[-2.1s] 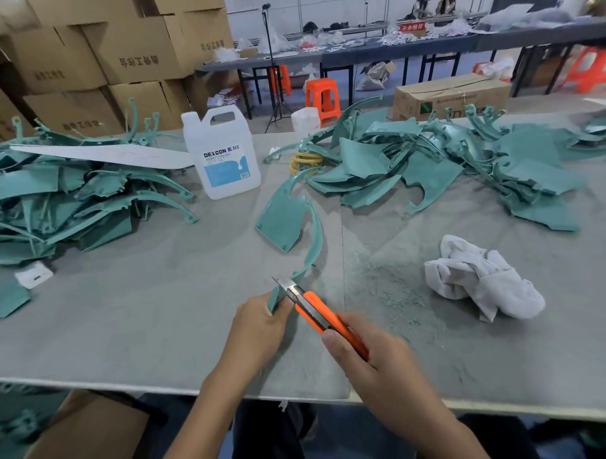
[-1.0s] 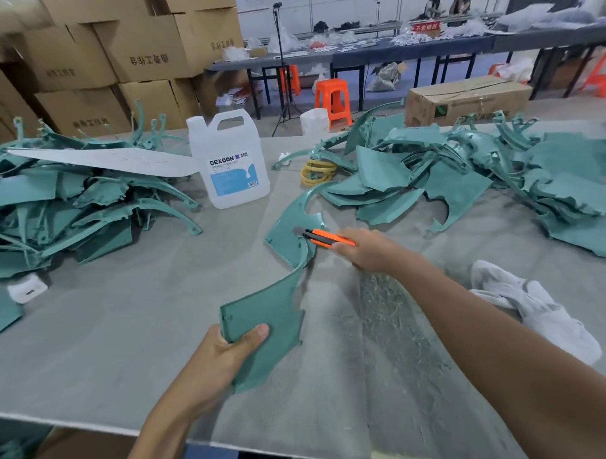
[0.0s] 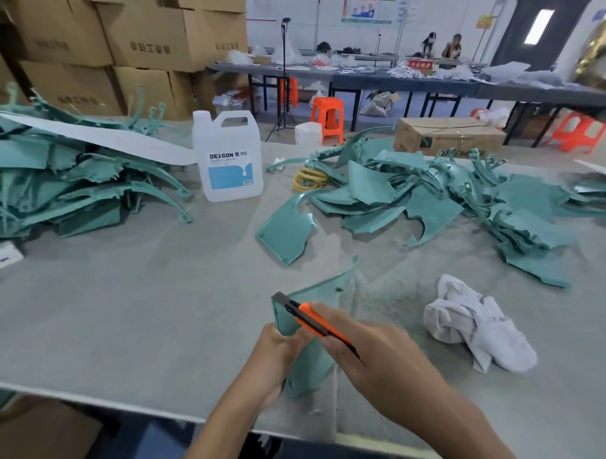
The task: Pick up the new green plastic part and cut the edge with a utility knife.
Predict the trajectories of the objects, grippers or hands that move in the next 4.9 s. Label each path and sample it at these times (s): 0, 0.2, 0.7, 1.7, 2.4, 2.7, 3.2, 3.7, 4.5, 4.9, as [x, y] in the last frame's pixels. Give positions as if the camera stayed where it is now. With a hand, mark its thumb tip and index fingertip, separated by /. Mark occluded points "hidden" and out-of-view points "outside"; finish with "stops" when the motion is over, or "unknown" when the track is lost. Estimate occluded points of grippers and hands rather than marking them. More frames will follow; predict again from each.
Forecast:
green plastic part with curved arm: [312, 348] [312, 353] [316, 323] [311, 321] [320, 325] [316, 326] [316, 327] [317, 331] [318, 332] [314, 324]
orange utility knife: [317, 323] [312, 317] [399, 273] [394, 274] [394, 270] [397, 265] [401, 270] [396, 276] [411, 280] [421, 288]
left hand: [321, 320]/[324, 324] [324, 321]/[323, 323] [317, 326]/[320, 321] [306, 324]/[311, 315] [316, 330]/[322, 324] [314, 328]/[317, 319] [312, 329]/[318, 320] [314, 332]/[320, 325] [315, 337]/[318, 328] [281, 359]/[305, 328]
right hand: [325, 334]/[310, 290] [323, 326]/[308, 285] [411, 279]/[394, 277] [399, 275]/[386, 271] [402, 269]/[388, 265] [402, 266]/[390, 253] [406, 270]/[396, 267] [404, 280]/[393, 280] [413, 282]/[415, 295] [420, 280]/[413, 278]

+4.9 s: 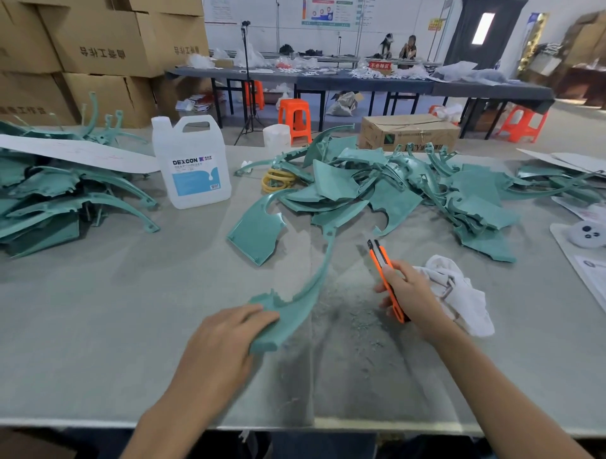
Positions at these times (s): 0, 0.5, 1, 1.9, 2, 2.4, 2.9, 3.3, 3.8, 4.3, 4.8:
green plastic part with curved arm: [287, 317] [288, 345] [294, 338] [294, 338] [294, 339] [295, 338] [295, 337] [295, 336] [272, 343] [227, 348] [187, 321]
orange utility knife: [386, 274] [363, 280] [323, 319] [323, 321] [322, 320] [338, 297] [325, 310] [358, 257] [395, 282] [402, 288] [352, 297]
left hand: [256, 355]/[278, 322] [278, 335]/[259, 300] [319, 339]/[272, 301] [319, 338]/[271, 303] [318, 338]/[270, 303] [316, 342]/[271, 302] [317, 341]/[271, 302] [317, 341]/[271, 301] [289, 348]/[250, 290] [332, 263]/[328, 279] [313, 289]/[298, 296]
right hand: [385, 267]/[378, 266] [361, 276]/[356, 271] [331, 323]/[322, 291] [334, 323]/[323, 292] [333, 325]/[323, 292] [347, 302]/[334, 279] [339, 316]/[322, 289] [383, 263]/[361, 237] [396, 291]/[389, 286] [401, 302]/[403, 294] [357, 302]/[355, 287]

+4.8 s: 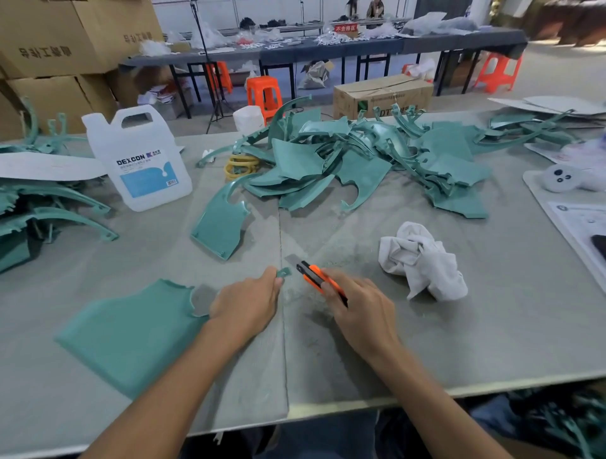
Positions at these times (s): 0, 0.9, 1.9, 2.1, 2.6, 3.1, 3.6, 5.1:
green plastic part with curved arm: [147, 331] [142, 340] [138, 356] [139, 346] [44, 395] [110, 378] [194, 356] [244, 304]
orange utility knife: [320, 279] [314, 284] [323, 276] [323, 276] [328, 273] [329, 275] [329, 274] [289, 304]
left hand: [281, 277]/[266, 286] [281, 282]/[266, 290] [278, 278]/[265, 290] [272, 263]/[262, 281] [160, 361]/[131, 323] [99, 375]/[39, 352] [195, 331]/[178, 310] [216, 288]/[223, 273]
right hand: [325, 283]/[322, 268] [325, 287]/[321, 276] [335, 279]/[331, 269] [335, 279]/[331, 268] [343, 277]/[338, 270] [342, 279]/[338, 272] [334, 281]/[337, 270] [312, 327]/[288, 298]

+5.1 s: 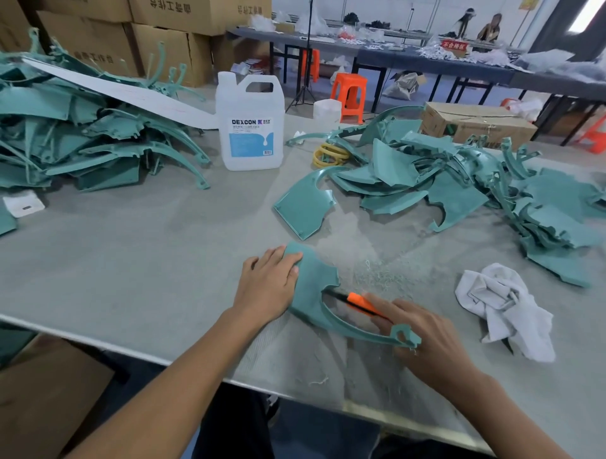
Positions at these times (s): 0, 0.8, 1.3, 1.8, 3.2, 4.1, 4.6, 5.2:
green plastic part with curved arm: [311, 287] [313, 286] [313, 284] [326, 273] [327, 278] [326, 271] [328, 271] [329, 278]
orange utility knife: [360, 302] [364, 295] [367, 296] [380, 303] [393, 293] [401, 293] [389, 299] [388, 297]
left hand: [291, 263]/[298, 251] [292, 263]/[297, 251] [293, 264]/[296, 252] [310, 257]/[322, 248] [312, 259]/[322, 250] [343, 296]/[315, 265] [326, 293]/[320, 275] [324, 300]/[324, 276]
right hand: [377, 333]/[362, 297] [376, 308]/[370, 279] [378, 308]/[372, 279] [393, 319]/[386, 300] [406, 309]/[403, 295] [410, 310]/[413, 295] [404, 313]/[402, 295] [405, 313]/[403, 294]

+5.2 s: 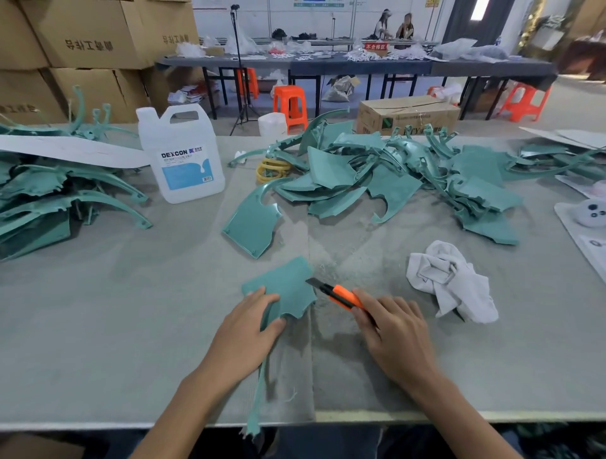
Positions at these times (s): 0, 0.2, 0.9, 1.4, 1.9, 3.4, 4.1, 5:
green plastic part with curved arm: [284, 292] [283, 289] [273, 284] [276, 283] [271, 282] [280, 279] [270, 278] [280, 279]
orange utility knife: [343, 296] [339, 300] [333, 299] [342, 250] [325, 270] [325, 288] [307, 268] [335, 278]
left hand: [283, 315]/[280, 291] [280, 319]/[278, 292] [273, 321]/[262, 330] [272, 325]/[265, 334] [270, 326]/[263, 331] [282, 295]/[290, 281] [275, 287]/[284, 283] [279, 294]/[291, 279]
right hand: [360, 308]/[357, 290] [356, 309]/[351, 292] [348, 310]/[337, 288] [350, 259]/[345, 252] [337, 278]/[332, 271] [330, 305]/[326, 297] [311, 279]/[310, 277] [333, 265]/[329, 281]

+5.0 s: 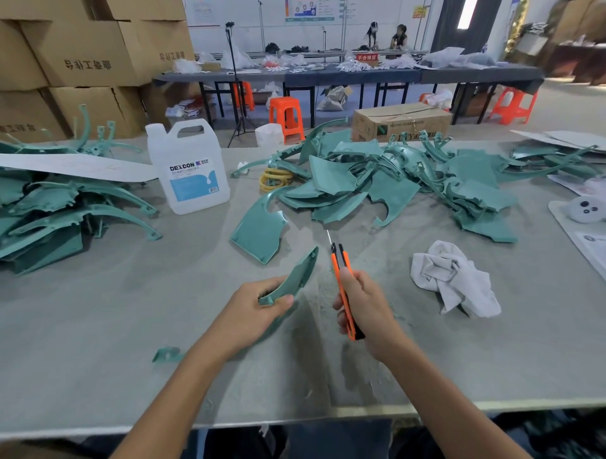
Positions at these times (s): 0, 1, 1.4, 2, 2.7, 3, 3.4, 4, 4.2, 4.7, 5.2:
green plastic part with curved arm: [292, 282] [280, 276] [278, 274] [275, 277] [298, 296] [276, 277] [274, 291] [249, 324] [227, 347] [221, 355] [268, 332]
orange utility knife: [344, 279] [328, 293] [310, 302] [323, 280] [347, 268] [317, 292] [308, 309] [309, 275] [297, 274] [293, 257] [348, 278]
left hand: [292, 296]/[302, 282] [274, 297]/[274, 259] [272, 291]/[275, 259] [273, 297]/[281, 265] [289, 362]/[306, 292] [279, 334]/[276, 276] [274, 302]/[277, 293] [241, 333]/[255, 329] [210, 355]/[225, 341] [198, 362]/[217, 350] [261, 361]/[267, 340]
right hand: [341, 266]/[337, 283] [327, 294]/[321, 309] [312, 313]/[309, 327] [323, 287]/[318, 303] [321, 279]/[327, 273] [290, 309]/[299, 306] [311, 319]/[306, 327] [310, 282]/[314, 292] [302, 276]/[309, 285] [296, 258]/[308, 263] [351, 285]/[354, 295]

